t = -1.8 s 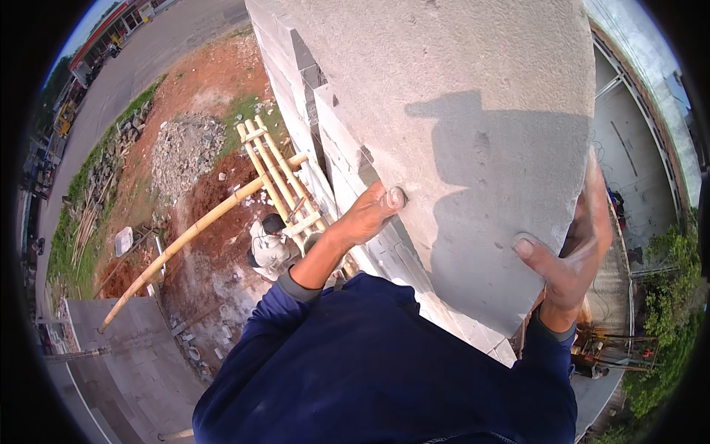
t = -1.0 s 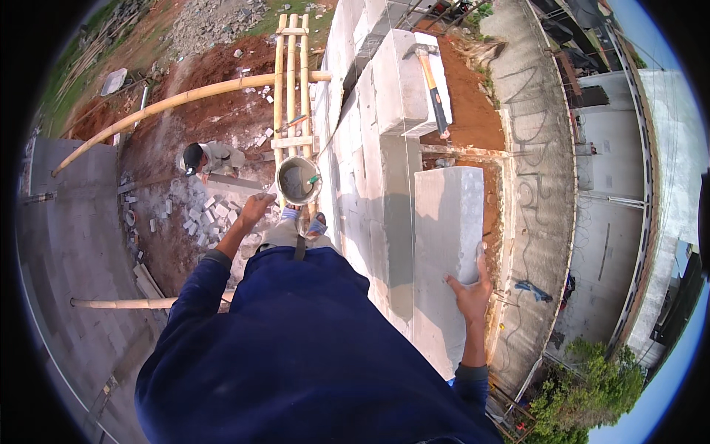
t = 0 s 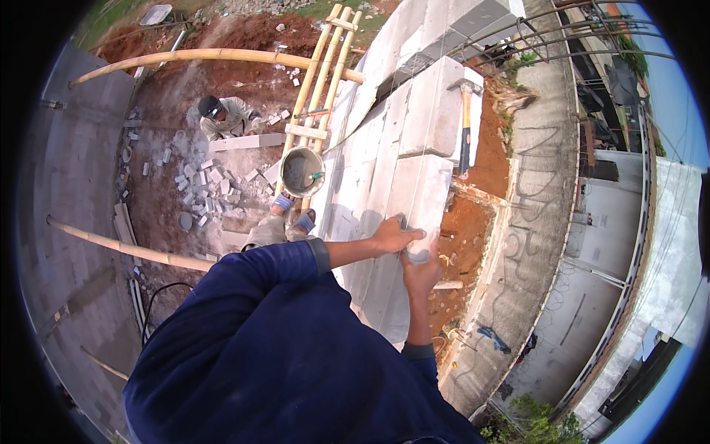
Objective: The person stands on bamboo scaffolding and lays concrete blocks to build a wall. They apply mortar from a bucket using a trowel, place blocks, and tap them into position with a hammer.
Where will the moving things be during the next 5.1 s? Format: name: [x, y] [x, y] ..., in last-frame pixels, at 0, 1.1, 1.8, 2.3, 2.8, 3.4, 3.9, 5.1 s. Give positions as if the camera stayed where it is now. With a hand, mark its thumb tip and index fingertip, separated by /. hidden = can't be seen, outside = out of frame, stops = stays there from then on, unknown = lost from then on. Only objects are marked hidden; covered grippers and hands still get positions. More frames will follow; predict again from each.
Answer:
gray concrete block: [413, 228] [423, 197] [425, 211] [408, 267] [396, 255] stops
left hand: [423, 235]/[400, 218] [414, 222]/[404, 219] [415, 222]/[403, 217] [393, 180]/[441, 172] [409, 131]/[449, 148] [410, 133]/[446, 149] [410, 139]/[449, 153] [408, 132]/[448, 149]
right hand: [402, 251]/[437, 232] [394, 241]/[433, 219] [399, 248]/[434, 225] [328, 331]/[347, 337] [349, 309]/[367, 314] [350, 314]/[360, 316] [348, 318]/[355, 320] [344, 317]/[352, 318]

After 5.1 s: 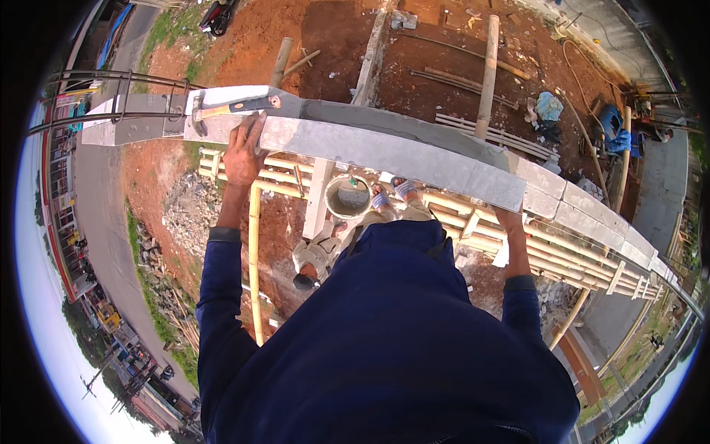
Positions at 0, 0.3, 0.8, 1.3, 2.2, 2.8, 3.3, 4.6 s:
gray concrete block: [394, 155] [382, 149] [380, 135] stops
gray concrete block: [318, 200] [318, 200] [318, 200] [318, 200] [318, 194] [296, 188] [278, 194] [294, 222]
left hand: [262, 152]/[263, 115] [271, 149]/[266, 114] [365, 251]/[362, 253] [376, 237]/[376, 239] [330, 170]/[315, 165] [310, 208]/[291, 208] [300, 210]/[281, 214] [309, 230]/[303, 229]
right hand: [486, 197]/[491, 186] [488, 189]/[509, 175] [467, 200]/[474, 204] [438, 215]/[444, 194] [364, 193]/[363, 191] [372, 192]/[373, 189] stops

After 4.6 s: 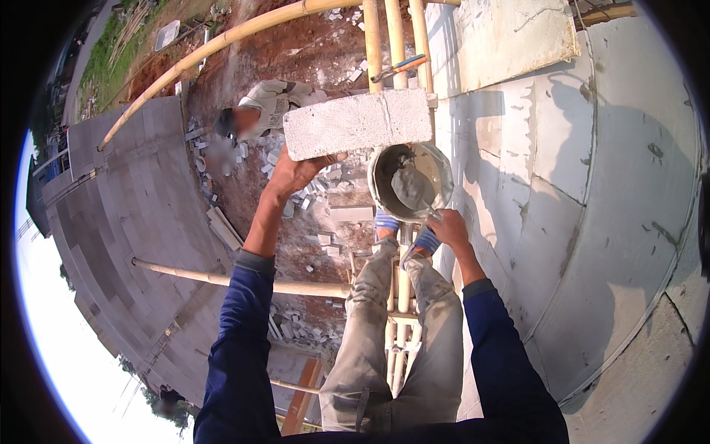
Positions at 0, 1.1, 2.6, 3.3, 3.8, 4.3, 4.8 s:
gray concrete block: [357, 124] [375, 125] hidden hidden hidden hidden hidden
trowel with green handle: [418, 195] [464, 123] [432, 198] stops
left hand: [345, 158]/[337, 136] [322, 125]/[348, 114] unknown
right hand: [426, 216]/[438, 215] [484, 176]/[488, 183] unknown

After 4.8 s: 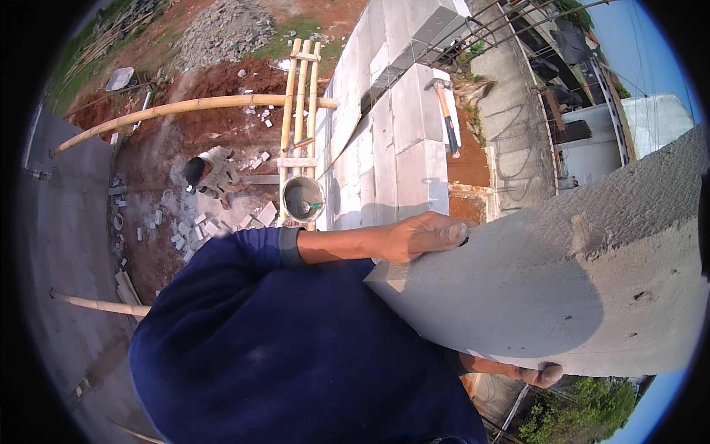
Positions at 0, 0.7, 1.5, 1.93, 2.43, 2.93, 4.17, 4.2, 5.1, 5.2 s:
gray concrete block: [555, 277] [595, 310] [510, 295] [490, 271] [454, 235] [445, 219] [442, 251] [442, 250] [444, 240] [447, 239]
left hand: [460, 227]/[482, 244] [520, 326]/[541, 267] [439, 146]/[454, 147] [436, 176]/[447, 148] [422, 228]/[429, 175] [429, 232]/[431, 179] [448, 221]/[455, 215] stops
right hand: [535, 346]/[560, 334] [521, 403]/[555, 405] [504, 341]/[526, 328] [486, 311]/[509, 297] [451, 268]/[475, 255] [437, 257]/[462, 239] [463, 357]/[454, 344] [459, 355]/[450, 340] [468, 315]/[460, 312] [495, 287]/[492, 284]

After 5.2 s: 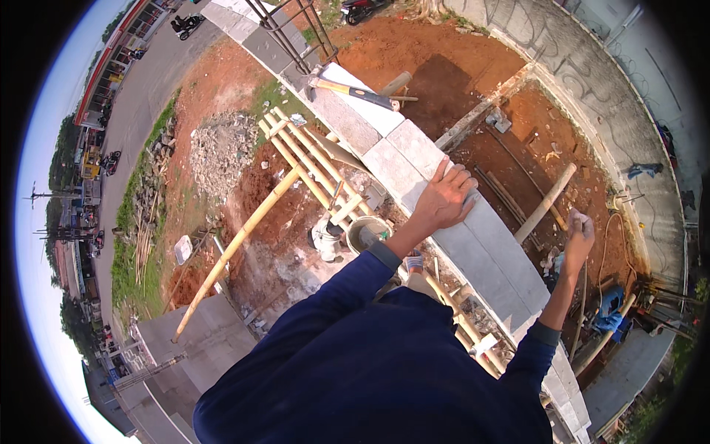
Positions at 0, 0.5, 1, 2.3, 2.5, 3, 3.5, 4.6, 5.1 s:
gray concrete block: [483, 216] [477, 191] [465, 181] [480, 211] [481, 211] [477, 207] [465, 187] [465, 203] [497, 234]
claw hammer with orange and black handle: [349, 91] [337, 88] [434, 131] [530, 289] [471, 250] [469, 251] [469, 212] [470, 314] [522, 376]
left hand: [474, 199]/[473, 183] [474, 200]/[477, 183] [484, 200]/[488, 177] [484, 163]/[465, 168] [484, 164]/[466, 168] [485, 167]/[467, 172] [447, 128]/[433, 130] [423, 115]/[412, 112] [500, 210]/[488, 201]
right hand: [578, 216]/[573, 214] [358, 104]/[365, 89] [453, 155]/[465, 161] [507, 293]/[487, 290] [459, 267]/[457, 271] [462, 267]/[452, 276] [455, 228]/[442, 233] [453, 331]/[446, 328] [510, 364]/[506, 364]

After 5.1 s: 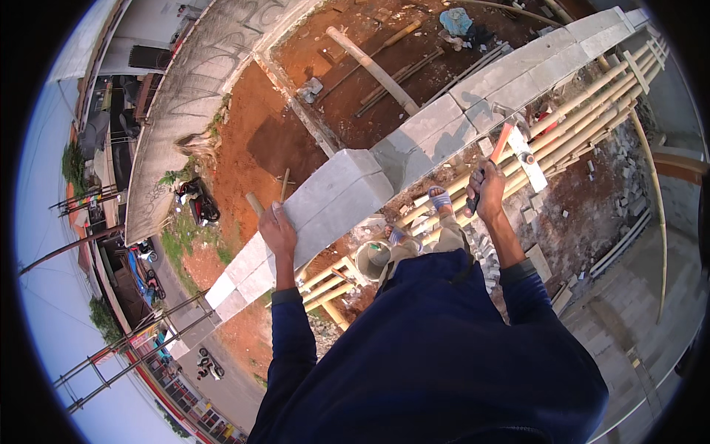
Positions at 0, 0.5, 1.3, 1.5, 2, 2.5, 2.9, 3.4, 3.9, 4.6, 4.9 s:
gray concrete block: [313, 192] [318, 195] [301, 205] [296, 211] [290, 214] [275, 224] [277, 220] [284, 218] [294, 202] [290, 205] [289, 209]
claw hammer with orange and black handle: [497, 151] [467, 149] [434, 168] [419, 181] [413, 223] [260, 246] [249, 271] [251, 270] [317, 227] [364, 185] [331, 213]
left hand: [280, 202]/[281, 206] [272, 210]/[281, 210] [279, 199]/[284, 201] [285, 198]/[291, 204] [240, 240]/[246, 242] [242, 240]/[247, 240] [246, 241]/[246, 238] [247, 256]/[242, 240] [242, 260]/[239, 244] [290, 226]/[284, 200] [295, 222]/[286, 196]
right hand: [485, 160]/[482, 169] [448, 167]/[450, 178] [423, 193]/[431, 202] [421, 202]/[428, 206] [410, 242]/[409, 244] [277, 268]/[290, 269] [263, 283]/[280, 288] [266, 282]/[284, 286] [326, 248]/[345, 245] [370, 209]/[378, 220] [340, 239]/[356, 242]

